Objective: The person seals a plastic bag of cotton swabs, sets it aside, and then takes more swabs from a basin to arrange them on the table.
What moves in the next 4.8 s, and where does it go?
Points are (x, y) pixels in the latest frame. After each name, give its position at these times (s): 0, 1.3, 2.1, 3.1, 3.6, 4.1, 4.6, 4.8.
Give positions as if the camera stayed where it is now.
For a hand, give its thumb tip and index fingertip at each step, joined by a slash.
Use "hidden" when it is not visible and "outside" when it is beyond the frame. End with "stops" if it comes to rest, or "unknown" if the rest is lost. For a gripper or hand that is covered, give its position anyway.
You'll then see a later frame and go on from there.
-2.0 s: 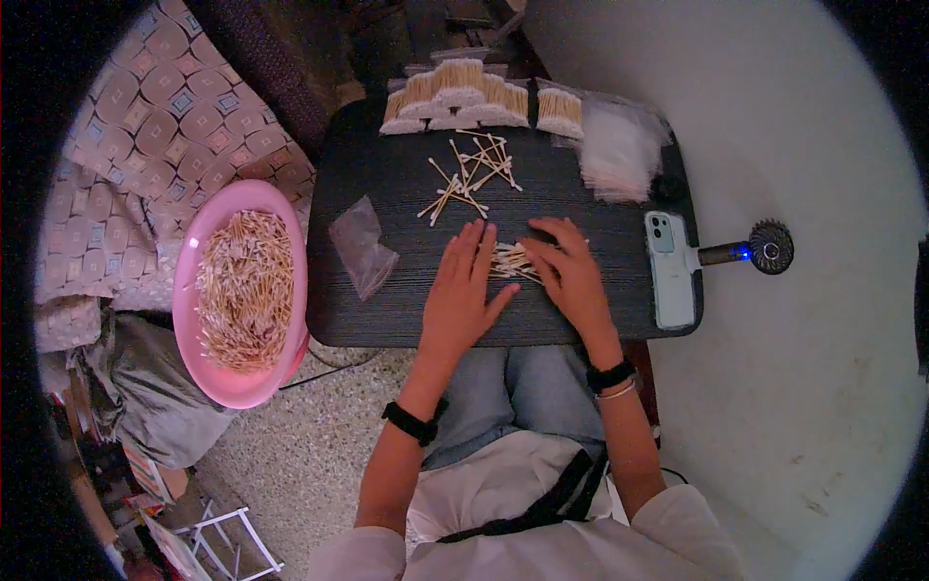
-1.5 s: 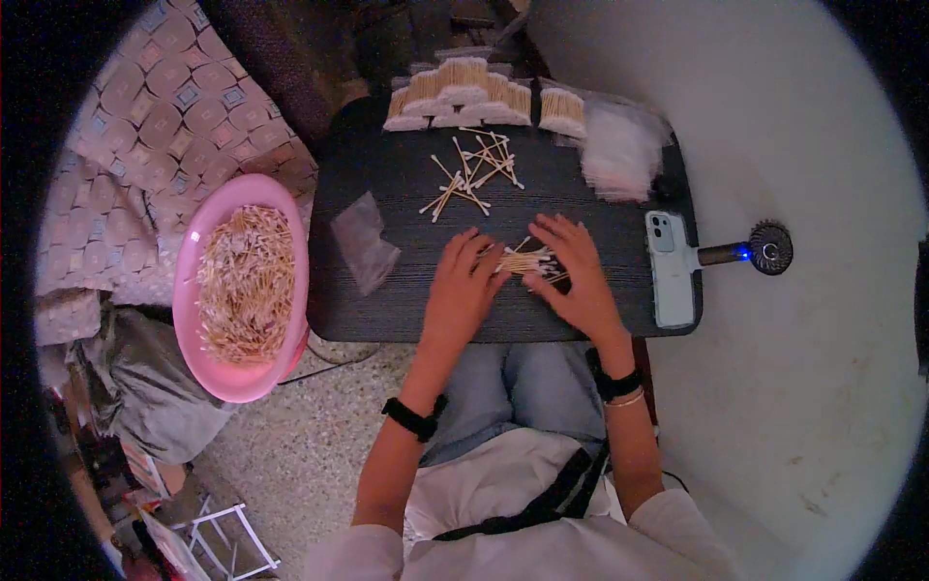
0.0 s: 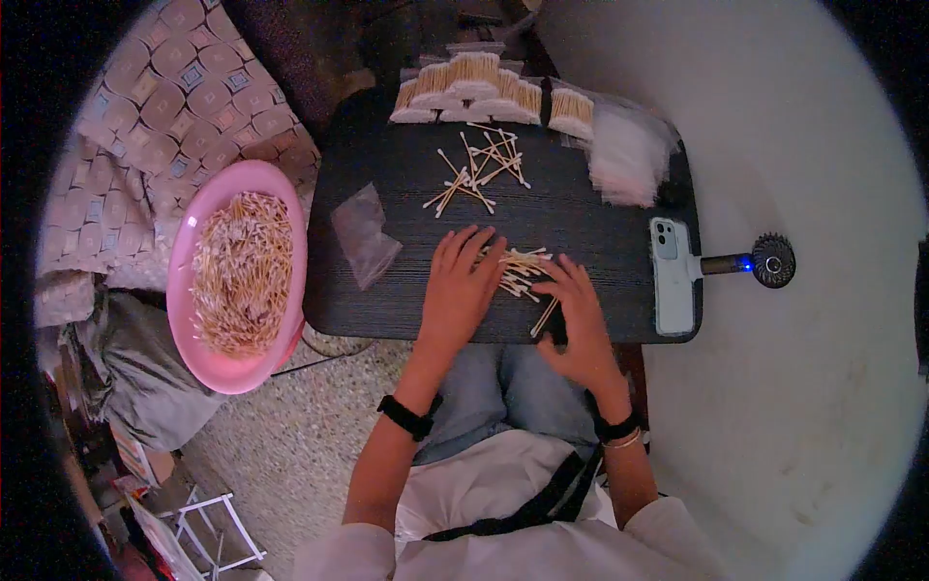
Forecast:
bunch of cotton swabs: (520, 270) (511, 261) (526, 249) (510, 260) (515, 261) (517, 263) stops
left hand: (499, 268)/(502, 241) (488, 273)/(503, 242) (468, 271)/(484, 240) (491, 271)/(501, 232) (500, 280)/(507, 240) (497, 275)/(505, 243) stops
right hand: (553, 322)/(539, 279) (533, 277)/(527, 247) (576, 269)/(576, 242) (517, 288)/(522, 238) (523, 271)/(520, 231) (543, 267)/(531, 234) (568, 251)/(564, 228) (582, 255)/(582, 235)

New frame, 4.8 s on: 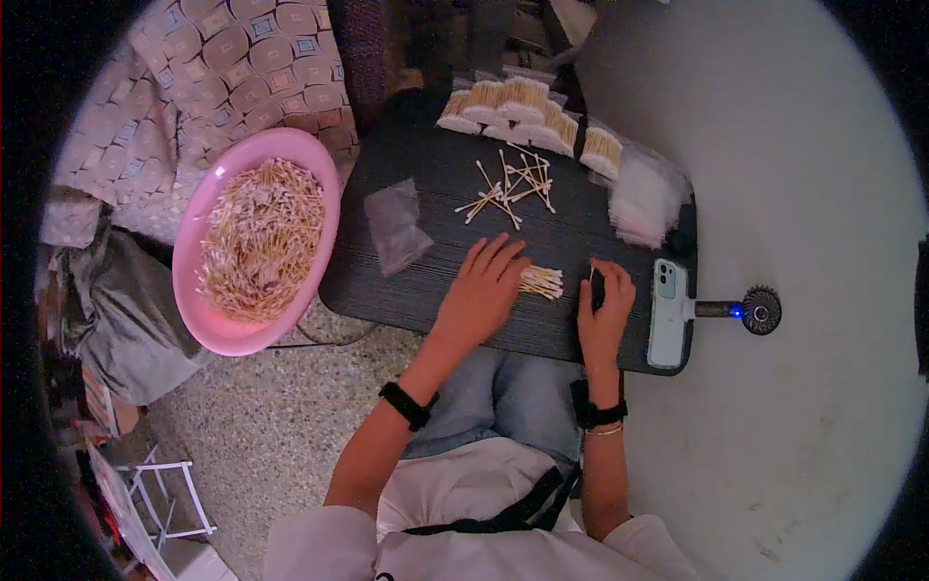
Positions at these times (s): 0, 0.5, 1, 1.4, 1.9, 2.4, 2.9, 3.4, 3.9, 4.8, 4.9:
left hand: (515, 283)/(526, 259) (514, 285)/(535, 254) (518, 287)/(530, 257) (512, 284)/(523, 267) (521, 279)/(523, 267) (527, 269)/(530, 253) (524, 267)/(528, 255) (505, 260)/(512, 245) (534, 282)/(537, 252) (503, 264)/(509, 249) (501, 261)/(509, 247)
right hand: (594, 281)/(597, 263) (568, 267)/(565, 250) (559, 271)/(557, 257) (538, 288)/(540, 269) (546, 283)/(549, 269) (545, 270)/(548, 259) (548, 269)/(548, 260) stops

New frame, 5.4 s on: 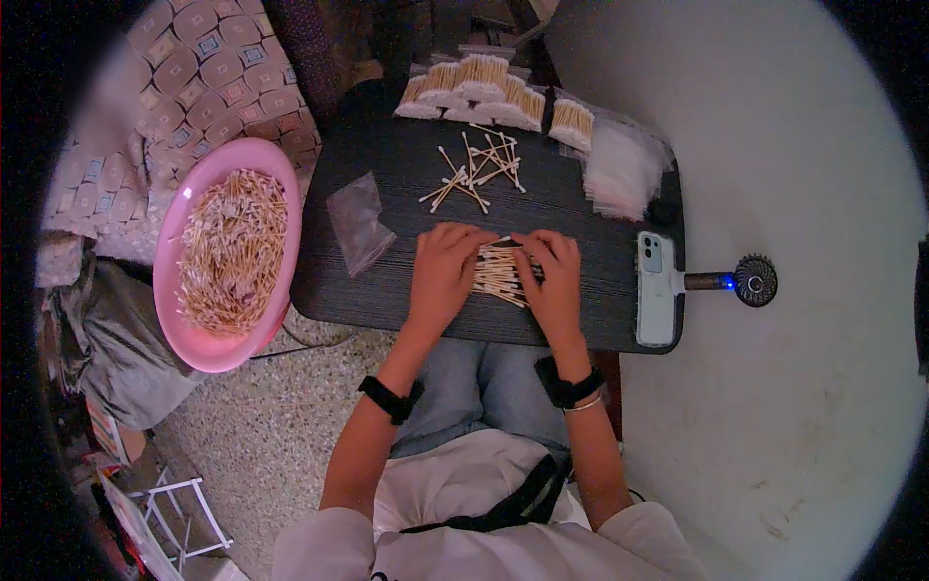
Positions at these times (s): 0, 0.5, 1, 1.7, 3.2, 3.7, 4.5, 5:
bunch of cotton swabs: (498, 272) (501, 274) (510, 274) (514, 274) (514, 280) (512, 277) (505, 279) (504, 275)
left hand: (478, 252)/(490, 238) (488, 256)/(492, 239) (500, 267)/(503, 246) (503, 270)/(504, 246) (504, 270)/(513, 241) (503, 268)/(510, 236) (497, 281)/(503, 252) (499, 287)/(496, 242)
right hand: (522, 255)/(518, 237) (519, 255)/(518, 240) (526, 252)/(528, 241) (526, 247)/(531, 240) (529, 248)/(533, 237) (532, 250)/(528, 230) (515, 291)/(518, 255) (515, 276)/(519, 239)

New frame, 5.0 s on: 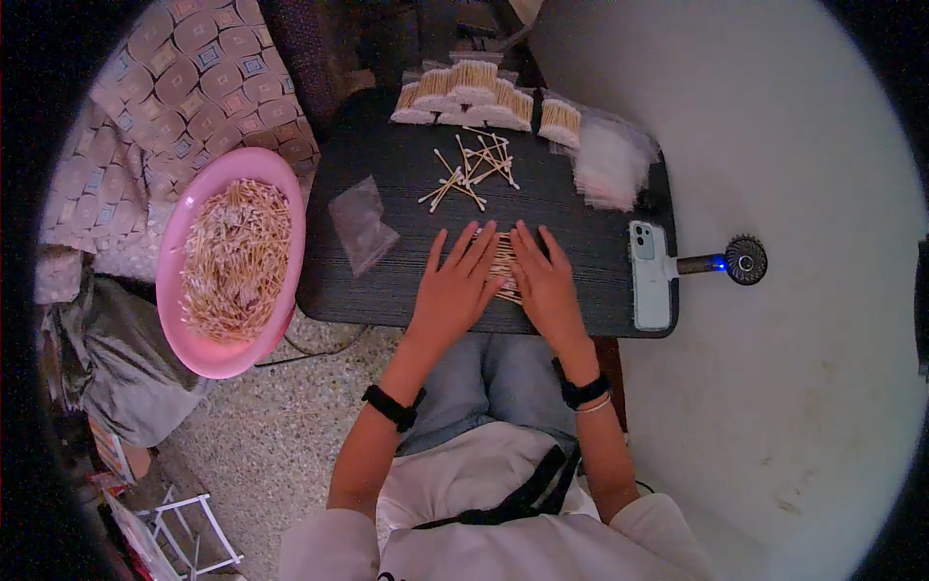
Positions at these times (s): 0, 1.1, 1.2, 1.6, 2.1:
left hand: (500, 279)/(495, 236) (503, 258)/(494, 219) (503, 260)/(495, 221) (500, 261)/(499, 233) (501, 270)/(504, 242)
right hand: (515, 268)/(516, 232) (517, 244)/(518, 218) (522, 239)/(520, 217) (527, 240)/(524, 228) (515, 274)/(518, 236)

